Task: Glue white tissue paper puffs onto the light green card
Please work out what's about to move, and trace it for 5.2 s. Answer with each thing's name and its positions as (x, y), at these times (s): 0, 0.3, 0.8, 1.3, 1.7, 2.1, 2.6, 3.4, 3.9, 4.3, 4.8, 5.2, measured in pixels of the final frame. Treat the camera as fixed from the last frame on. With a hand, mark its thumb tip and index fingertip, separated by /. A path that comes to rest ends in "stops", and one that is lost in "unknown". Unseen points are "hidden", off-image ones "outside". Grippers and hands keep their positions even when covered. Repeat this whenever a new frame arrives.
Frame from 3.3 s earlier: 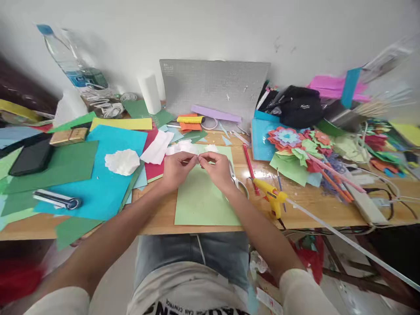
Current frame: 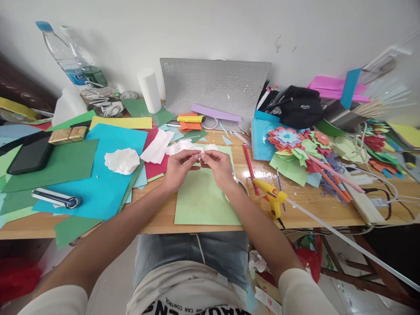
left hand: (200, 156)/(201, 153) (200, 157)/(202, 153) (201, 157)/(203, 156) (199, 155)/(199, 155) (197, 153)/(198, 155) (201, 157)/(201, 156) (198, 153)/(196, 156) (200, 155)/(198, 157) (201, 155)/(195, 159) (199, 154)/(199, 156) stops

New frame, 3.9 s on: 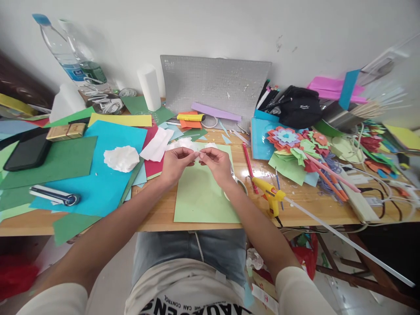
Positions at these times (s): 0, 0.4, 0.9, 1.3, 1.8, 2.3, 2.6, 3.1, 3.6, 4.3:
left hand: (201, 153)/(195, 157) (199, 153)/(199, 154) (201, 154)/(198, 154) (197, 150)/(199, 154) (199, 152)/(199, 156) (200, 152)/(198, 157) (197, 152)/(197, 155) (198, 154)/(198, 156) (198, 154)/(197, 155) (188, 144)/(184, 146)
right hand: (199, 154)/(200, 155) (200, 154)/(200, 153) (199, 154)/(201, 155) (202, 153)/(203, 153) (203, 154)/(204, 156) (203, 153)/(204, 155) (204, 150)/(206, 153) (200, 153)/(199, 155) (200, 153)/(200, 155) (212, 149)/(211, 152)

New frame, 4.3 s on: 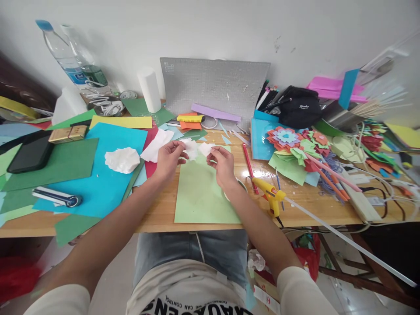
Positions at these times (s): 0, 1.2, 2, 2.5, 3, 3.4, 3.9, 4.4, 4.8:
small white tissue piece: (191, 151) (194, 153) (195, 152) (199, 154) stops
left hand: (187, 145)/(184, 147) (197, 153)/(194, 156) (198, 153)/(194, 157) (198, 155)/(198, 155) stops
right hand: (211, 150)/(211, 152) (201, 153)/(200, 155) (203, 150)/(202, 155) (201, 153)/(201, 156) (199, 155)/(199, 156) stops

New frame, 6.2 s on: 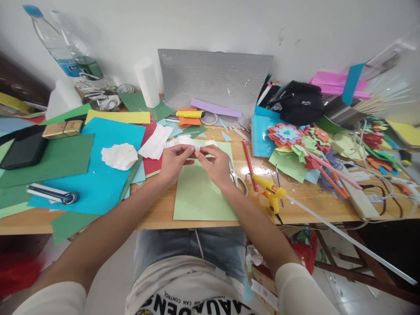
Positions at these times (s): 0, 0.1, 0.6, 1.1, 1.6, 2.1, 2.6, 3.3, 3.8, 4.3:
left hand: (196, 147)/(195, 151) (196, 147)/(194, 151) (202, 154)/(195, 149) (197, 151)/(190, 148) (198, 151)/(188, 149) (197, 151)/(187, 149) (200, 154)/(190, 145) (196, 150)/(188, 145) (195, 150)/(188, 145) (188, 146)/(185, 146)
right hand: (196, 152)/(196, 153) (199, 150)/(196, 154) (201, 150)/(198, 156) (204, 147)/(200, 153) (199, 151)/(198, 153) (199, 151)/(199, 155) (200, 151)/(198, 155) (204, 148)/(202, 153) (202, 149)/(199, 155) (209, 146)/(208, 151)

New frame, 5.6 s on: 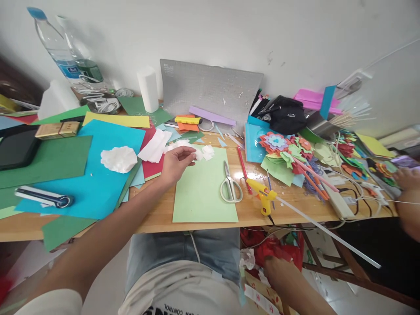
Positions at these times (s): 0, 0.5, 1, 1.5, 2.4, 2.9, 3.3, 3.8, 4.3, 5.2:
right hand: (278, 268)/(267, 272) (210, 171)/(209, 159) (199, 154)/(199, 155) (199, 153)/(199, 156) (199, 156)/(196, 156) (201, 153)/(199, 157) (202, 152)/(200, 156) (201, 154)/(201, 157) (199, 156)/(199, 159) (200, 154)/(197, 155)

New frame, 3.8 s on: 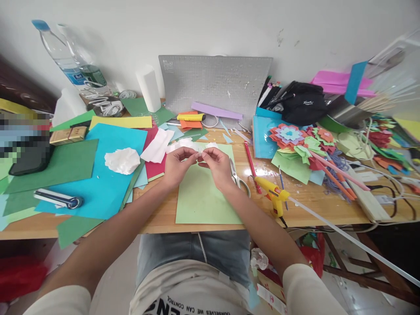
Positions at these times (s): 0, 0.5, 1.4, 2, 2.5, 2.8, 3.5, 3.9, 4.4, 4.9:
small white tissue piece: (199, 156) (199, 154) (199, 154) (199, 153) (200, 154) (199, 153) (197, 153) (194, 152) (190, 152) (189, 151)
thin white tissue layer: hidden hidden hidden hidden hidden hidden (204, 154) (204, 153) (213, 150) (213, 151)
left hand: (201, 155)/(197, 156) (201, 154)/(198, 155) (198, 150)/(196, 156) (202, 155)/(199, 155) (200, 154)/(198, 157) (199, 156)/(196, 159) (199, 156)/(195, 160) (200, 154)/(199, 159) (185, 145)/(184, 147) (178, 144)/(176, 133)
right hand: (202, 153)/(203, 156) (200, 154)/(201, 157) (202, 153)/(199, 153) (200, 153)/(199, 156) (204, 153)/(203, 156) (205, 154)/(206, 159) (208, 153)/(209, 157) (206, 151)/(208, 157) (220, 144)/(217, 144) (214, 155)/(214, 156)

